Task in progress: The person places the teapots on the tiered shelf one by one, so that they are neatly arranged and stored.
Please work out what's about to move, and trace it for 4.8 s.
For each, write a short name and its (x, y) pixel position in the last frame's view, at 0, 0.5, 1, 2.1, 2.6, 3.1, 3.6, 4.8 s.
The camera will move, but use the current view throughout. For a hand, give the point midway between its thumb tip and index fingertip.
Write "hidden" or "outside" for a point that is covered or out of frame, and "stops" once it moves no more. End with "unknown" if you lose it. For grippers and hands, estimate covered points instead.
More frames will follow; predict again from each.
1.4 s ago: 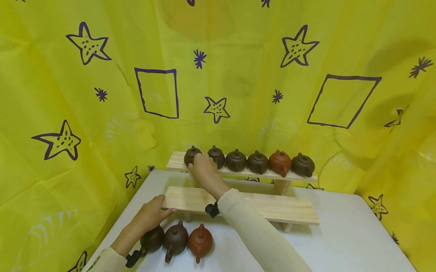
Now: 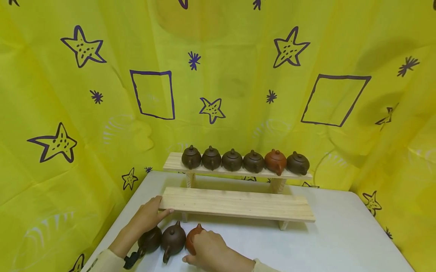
red clay teapot: (196, 240) (198, 245) (198, 244) (279, 203) (283, 204) stops
right hand: (195, 258) (212, 264) (208, 262) (287, 221) (291, 219) (289, 221) (276, 248) unknown

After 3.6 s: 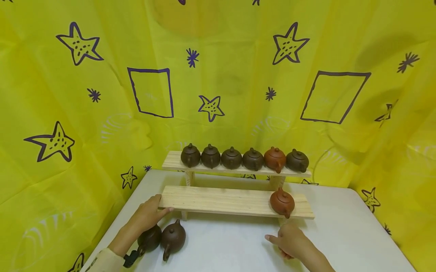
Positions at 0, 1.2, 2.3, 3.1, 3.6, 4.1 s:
round purple-brown clay teapot: (173, 237) hidden (183, 242) (202, 240) (227, 206) (242, 198)

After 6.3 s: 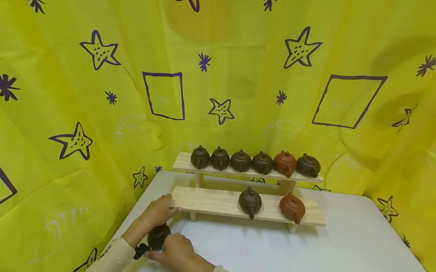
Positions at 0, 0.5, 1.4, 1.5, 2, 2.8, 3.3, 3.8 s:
dark brown clay teapot: (158, 236) (158, 236) (161, 239) (161, 239) (172, 242) (200, 230) (210, 205) (217, 200)
right hand: (160, 259) (158, 254) (170, 250) (170, 251) (182, 258) (210, 248) (217, 223) (223, 214)

